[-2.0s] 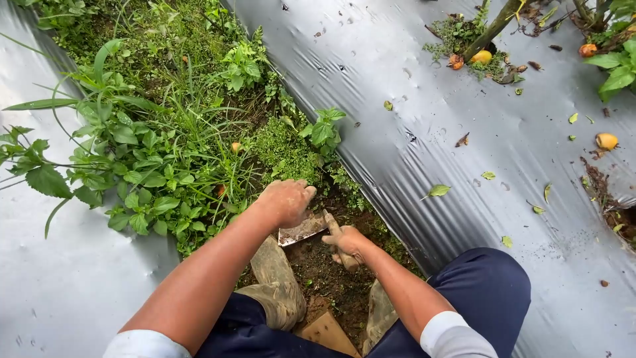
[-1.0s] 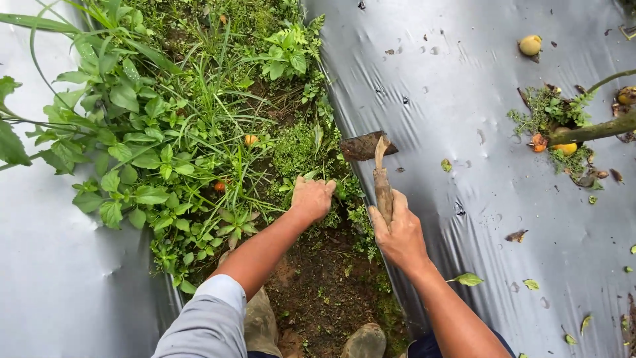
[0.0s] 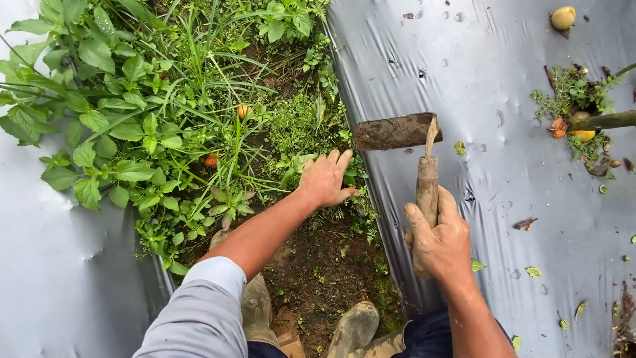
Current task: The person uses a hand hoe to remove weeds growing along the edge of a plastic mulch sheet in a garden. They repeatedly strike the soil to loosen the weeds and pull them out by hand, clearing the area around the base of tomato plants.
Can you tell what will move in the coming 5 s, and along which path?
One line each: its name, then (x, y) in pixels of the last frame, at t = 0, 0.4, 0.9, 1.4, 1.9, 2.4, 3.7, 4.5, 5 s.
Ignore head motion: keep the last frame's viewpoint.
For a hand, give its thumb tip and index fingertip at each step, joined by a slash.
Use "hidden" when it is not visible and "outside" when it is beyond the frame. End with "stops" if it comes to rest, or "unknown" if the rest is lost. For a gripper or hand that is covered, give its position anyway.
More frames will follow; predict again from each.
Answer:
hand hoe with wooden handle: (428, 165) (440, 182) (448, 175) (447, 177) (455, 179) (453, 186) (466, 186) (472, 185) (472, 183)
left hand: (357, 190)/(346, 152) (341, 170)/(340, 173) (359, 185)/(344, 168) (326, 194)/(318, 196) (352, 193)/(347, 194) (380, 216)/(368, 206) (359, 223)/(355, 221) (362, 227)/(345, 220) (349, 230)/(345, 231)
right hand: (409, 207)/(425, 192) (422, 223)/(436, 204) (426, 218)/(440, 199) (427, 222)/(440, 202) (435, 223)/(446, 203) (437, 232)/(448, 213) (449, 230)/(455, 215) (452, 229)/(460, 212) (453, 228)/(461, 211)

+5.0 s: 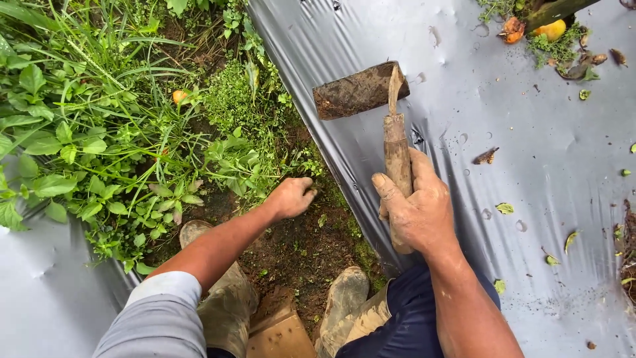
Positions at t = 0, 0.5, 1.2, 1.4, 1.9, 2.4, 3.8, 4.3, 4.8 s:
left hand: (313, 200)/(311, 201) (322, 193)/(320, 194) (287, 157)/(288, 154) (312, 170)/(302, 143) (276, 152)/(276, 143) (293, 164)/(299, 161) (273, 182)/(280, 176) (297, 175)/(296, 175) (297, 173)/(300, 172)

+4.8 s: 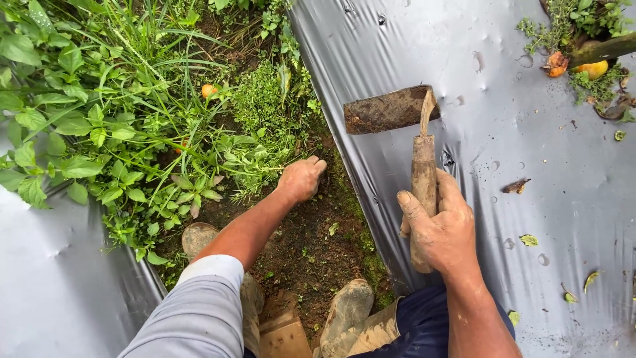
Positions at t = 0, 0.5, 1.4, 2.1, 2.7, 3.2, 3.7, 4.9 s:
hand hoe with wooden handle: (423, 142) (416, 144) (330, 185) (325, 196) (327, 225) (315, 224) (309, 224) (302, 184)
left hand: (314, 177)/(316, 176) (296, 171)/(300, 170) (275, 170)/(283, 176) (260, 175)/(272, 175) (234, 184)/(250, 181) (222, 186)/(234, 181) (213, 188)/(224, 183) (206, 190)/(215, 188)
right hand: (400, 196)/(417, 178) (394, 195)/(411, 178) (303, 202)/(321, 199) (296, 206)/(317, 206) (290, 229)/(308, 230) (285, 222)/(294, 227) (278, 220)/(287, 226) (272, 193)/(284, 197)

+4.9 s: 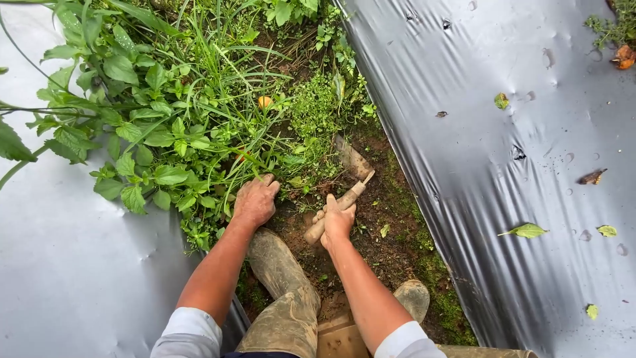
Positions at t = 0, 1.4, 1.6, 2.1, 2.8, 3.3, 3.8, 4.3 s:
hand hoe with wooden handle: (359, 187) (372, 206) (355, 215) (365, 236) (413, 244) (434, 256) (413, 233) (326, 205)
bunch of weeds with long grass blades: hidden hidden hidden hidden (315, 221) (337, 213) (304, 209) (237, 232)
left hand: (265, 196)/(273, 194) (303, 222)/(310, 221) (301, 223)/(322, 206) (309, 238)/(320, 221) (344, 246)/(370, 231) (360, 235)/(387, 224) (341, 230)/(343, 226) (268, 233)/(272, 219)
right hand: (330, 197)/(340, 200) (353, 227)/(361, 227) (336, 237)/(345, 233) (349, 261)/(356, 257) (384, 255)/(400, 256) (403, 263)/(417, 264) (383, 247)/(392, 246) (308, 229)/(321, 223)

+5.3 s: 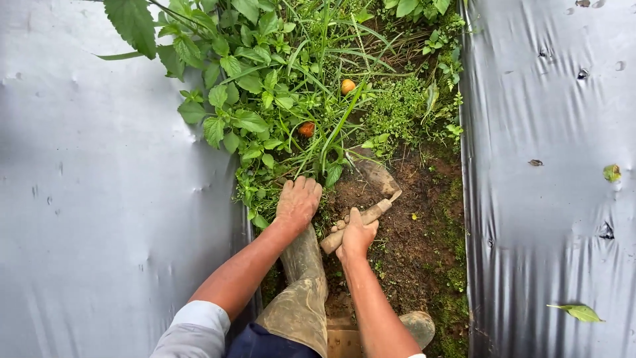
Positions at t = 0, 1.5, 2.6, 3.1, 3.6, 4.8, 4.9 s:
hand hoe with wooden handle: (385, 205) (412, 225) (333, 181) (339, 207) (354, 200) stops
bunch of weeds with long grass blades: (275, 196) (280, 219) (250, 194) (253, 206) (221, 213) (232, 180) (231, 178)
left hand: (308, 197)/(313, 191) (325, 221)/(329, 219) (274, 195)/(288, 170) (281, 210)/(279, 212) (251, 210)/(260, 197) (266, 189)/(263, 189) (265, 191)/(262, 194)
right hand: (354, 209)/(363, 213) (378, 245)/(383, 247) (310, 217)/(316, 216) (325, 250)/(333, 247) (331, 237)/(338, 237) (327, 234)/(337, 233) (327, 235)/(343, 229)

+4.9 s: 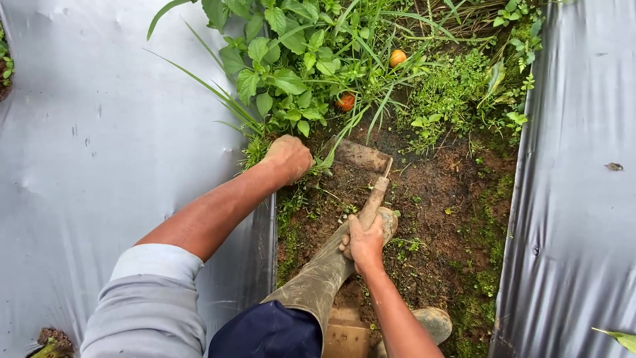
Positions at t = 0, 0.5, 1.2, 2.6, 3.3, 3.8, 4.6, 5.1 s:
hand hoe with wooden handle: (383, 183) (382, 181) (382, 182) (383, 183) (382, 182) (383, 182) (494, 220) (635, 221)
bunch of weeds with long grass blades: (260, 146) (269, 143) (275, 180) (288, 187) (272, 138) (281, 177) (400, 137) (445, 117)
left hand: (293, 164)/(290, 167) (315, 158)/(313, 159) (305, 194)/(306, 193) (313, 224)/(338, 187) (308, 153)/(311, 156) (312, 193)/(312, 195) (418, 146)/(461, 146) (502, 124)/(498, 126)
right hand: (351, 218)/(369, 214) (351, 216)/(362, 215) (351, 216)/(367, 212) (352, 217)/(365, 212) (352, 216)/(368, 210) (353, 216)/(362, 212) (428, 224)/(454, 233) (539, 243)/(570, 255)

